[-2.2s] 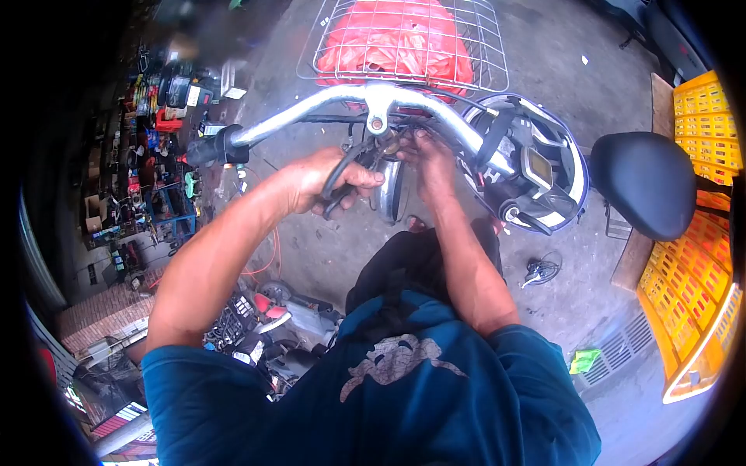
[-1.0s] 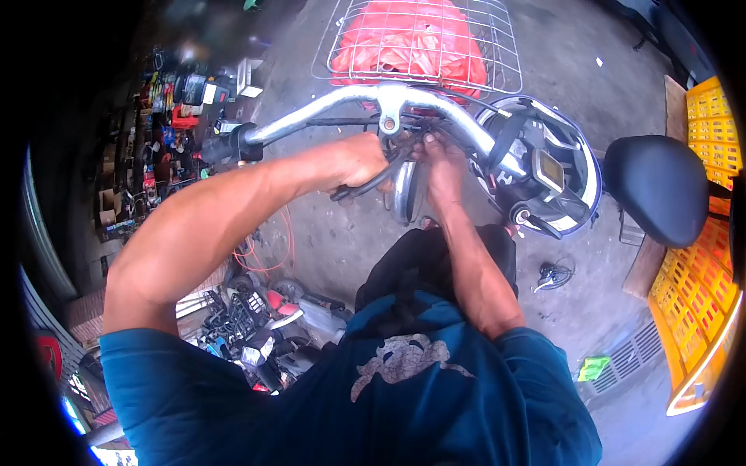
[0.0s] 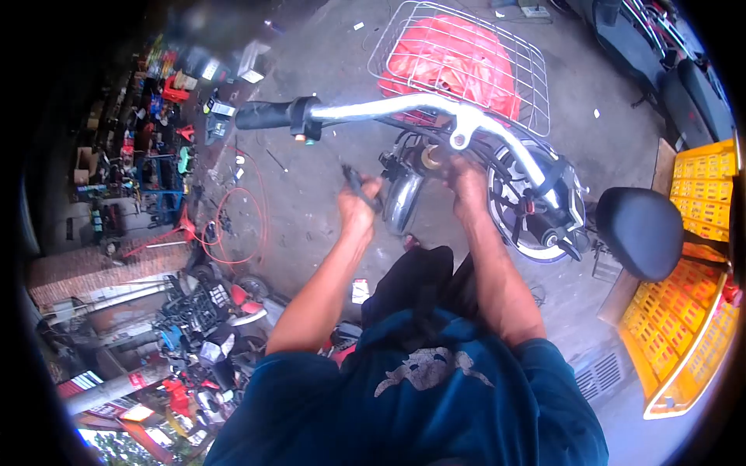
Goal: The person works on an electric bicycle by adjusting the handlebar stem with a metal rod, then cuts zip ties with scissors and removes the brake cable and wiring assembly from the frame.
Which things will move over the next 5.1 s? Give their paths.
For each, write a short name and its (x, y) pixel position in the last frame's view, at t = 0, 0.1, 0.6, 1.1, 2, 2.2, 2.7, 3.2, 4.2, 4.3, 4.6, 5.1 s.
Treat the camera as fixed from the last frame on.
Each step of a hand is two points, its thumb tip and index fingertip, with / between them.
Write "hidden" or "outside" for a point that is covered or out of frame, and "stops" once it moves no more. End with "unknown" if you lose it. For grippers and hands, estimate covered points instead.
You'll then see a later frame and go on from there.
large black-handled scissors: (357, 186) (364, 164) (409, 142) (409, 141) (404, 132) (359, 135) (388, 145) (383, 138) (384, 148) (383, 143) (331, 176) (439, 225)
left hand: (378, 180)/(368, 175) (385, 160)/(374, 153) (420, 156)/(413, 144) (429, 146)/(424, 136) (419, 141)/(414, 137) (374, 132)/(377, 132) (399, 141)/(393, 139) (399, 143)/(393, 140) (401, 148)/(395, 143) (398, 144)/(391, 139) (349, 184)/(339, 176) (447, 248)/(447, 238)
right hand: (457, 155)/(450, 153) (454, 156)/(448, 156) (451, 159)/(446, 158) (455, 152)/(452, 155) (452, 152)/(450, 152) (474, 158)/(465, 157) (483, 159)/(476, 153) (468, 149)/(463, 147) (461, 152)/(458, 145) (459, 153)/(459, 145) (461, 154)/(466, 146) (482, 152)/(483, 146)

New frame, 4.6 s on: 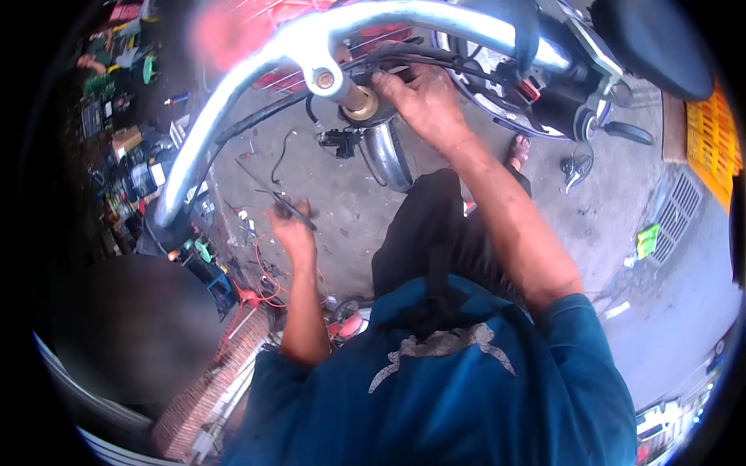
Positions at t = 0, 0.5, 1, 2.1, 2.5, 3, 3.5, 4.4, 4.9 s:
large black-handled scissors: (284, 205) (424, 182) (417, 158) (407, 147) (409, 143) (406, 141) (404, 146) (396, 148) (383, 163)
left hand: (306, 198)/(293, 197) (451, 206)/(445, 188) (448, 180)/(436, 166) (419, 179)/(414, 180) (424, 183)/(415, 176) (416, 172)/(406, 164) (417, 186)/(418, 182) (397, 184)/(402, 182) (390, 196)/(388, 190)
right hand: (382, 78)/(383, 63) (403, 56)/(407, 46) (401, 59)/(410, 53) (389, 78)/(396, 64) (375, 75)/(397, 60) (369, 76)/(400, 73) (375, 72)/(410, 70) (378, 67)/(410, 65) (379, 77)/(405, 61)

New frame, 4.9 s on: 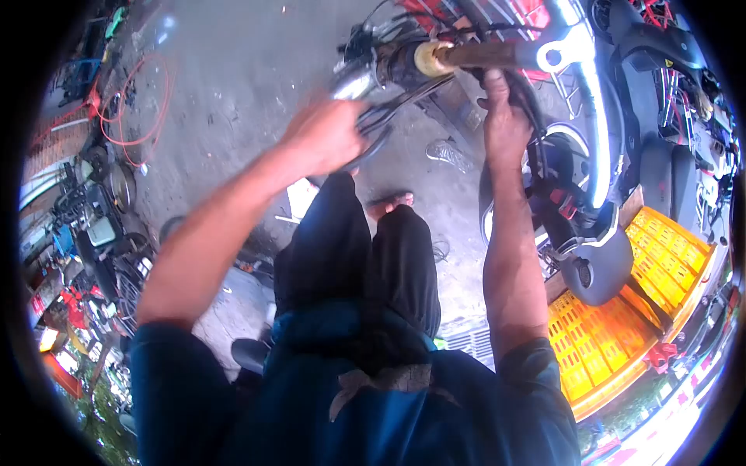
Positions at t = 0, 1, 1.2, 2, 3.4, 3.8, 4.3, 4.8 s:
large black-handled scissors: (390, 107) (269, 36) (248, 27) hidden hidden (310, 42) (350, 143) (365, 192)
brake lever assembly with cable: (359, 44) hidden hidden hidden (661, 215) (628, 195) (606, 136) hidden
left hand: (362, 134)/(361, 127) (319, 44)/(339, 43) (275, 4)/outside unknown
right hand: (490, 74)/(492, 85) (487, 102)/(488, 98) (486, 99)/(496, 91) (497, 99)/(490, 107) (651, 173)/(642, 168) (622, 163)/(614, 154) (597, 116)/(590, 111) (555, 113)/(550, 105)

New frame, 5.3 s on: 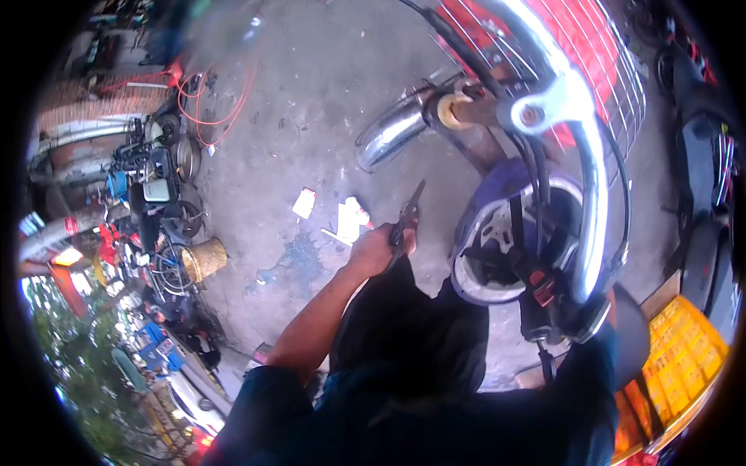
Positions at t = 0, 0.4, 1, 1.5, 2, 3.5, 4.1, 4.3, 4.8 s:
large black-handled scissors: (407, 217) (394, 215) (407, 193) (439, 177) (433, 179) (435, 167) (439, 176) (451, 169) (464, 152)
left hand: (407, 246)/(393, 237) (396, 234)/(389, 228) (399, 206)/(401, 199) (434, 197)/(437, 189) (429, 201)/(436, 199) (435, 184)/(437, 186) (440, 189)/(440, 183) (452, 186)/(455, 179) (467, 166)/(469, 158)
right hand: (560, 228)/(554, 215) (563, 196)/(558, 184) (551, 193)/(555, 181) (536, 175)/(543, 161) (526, 200)/(531, 184) (521, 194)/(532, 189) (527, 198)/(536, 189) (528, 199)/(539, 189) (529, 200)/(543, 192)

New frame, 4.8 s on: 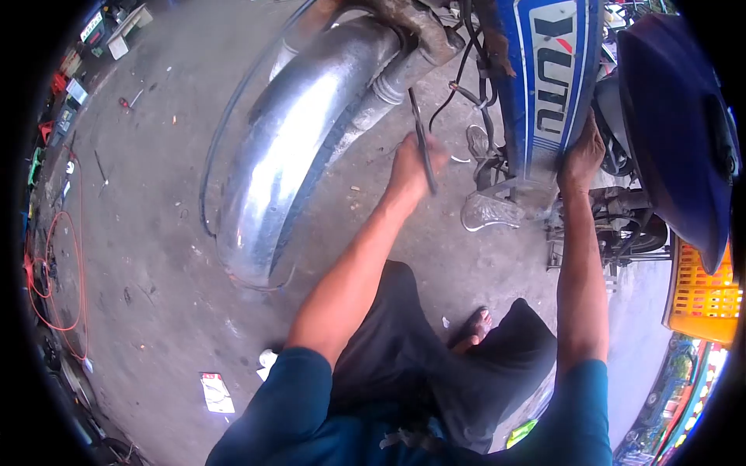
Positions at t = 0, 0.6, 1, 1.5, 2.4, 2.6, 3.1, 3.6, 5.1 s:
large black-handled scissors: (422, 140) (453, 92) (446, 98) (453, 85) (387, 133) (383, 144) (376, 240) (407, 165) (408, 160)
black wiring cable: (471, 97) (471, 97) (471, 97) (471, 97) (443, 100) (439, 105) (437, 106) (435, 108) (424, 105)
left hand: (445, 156)/(435, 145) (468, 63)/(476, 58) (454, 57)/(472, 46) (474, 49)/(480, 41) (388, 113)/(385, 109) (382, 123)/(381, 115) (382, 259)/(370, 248) (399, 203)/(375, 175) (397, 198)/(374, 176)
right hand: (588, 118)/(583, 103) (579, 126)/(586, 107) (574, 128)/(581, 114) (569, 129)/(580, 115) (550, 157)/(555, 148) (449, 139)/(448, 130) (429, 113)/(424, 112) (420, 122)/(420, 118) (408, 120)/(410, 114)

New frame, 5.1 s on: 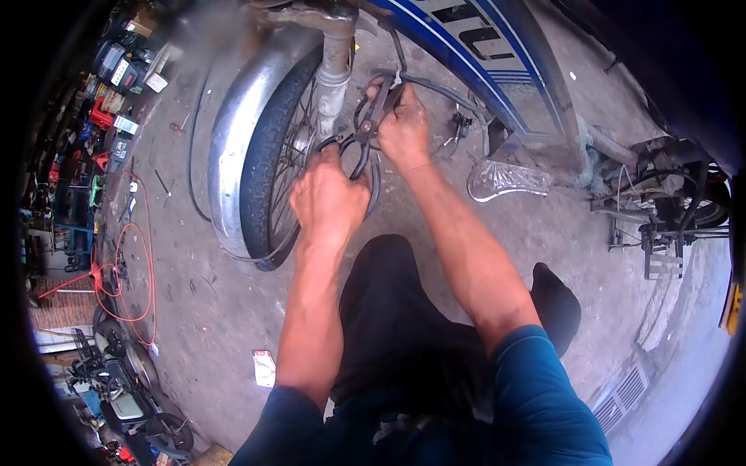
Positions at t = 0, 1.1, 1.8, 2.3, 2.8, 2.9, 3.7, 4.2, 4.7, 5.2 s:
large black-handled scissors: (365, 134) (407, 171) (479, 182) (451, 180) (370, 190) (369, 188) (437, 224) (504, 207) (507, 191) (491, 207)
black wiring cable: (387, 77) (379, 109) (386, 133) (351, 187) (413, 199) (413, 199) (509, 174) (518, 167) (516, 161) (521, 197)
left hand: (358, 172)/(334, 155) (381, 198)/(374, 174) (501, 195)/(504, 210) (471, 200)/(466, 203) (386, 182)/(388, 188) (385, 185)/(386, 191) (444, 246)/(436, 235) (495, 230)/(487, 220) (494, 212)/(488, 198) (480, 223)/(477, 213)
right hand: (373, 95)/(376, 90) (363, 119)/(366, 116) (374, 145)/(374, 143) (343, 186)/(346, 182) (424, 202)/(413, 190) (447, 201)/(436, 191) (512, 167)/(509, 161) (506, 165)/(504, 162) (501, 165)/(500, 161) (518, 201)/(517, 196)

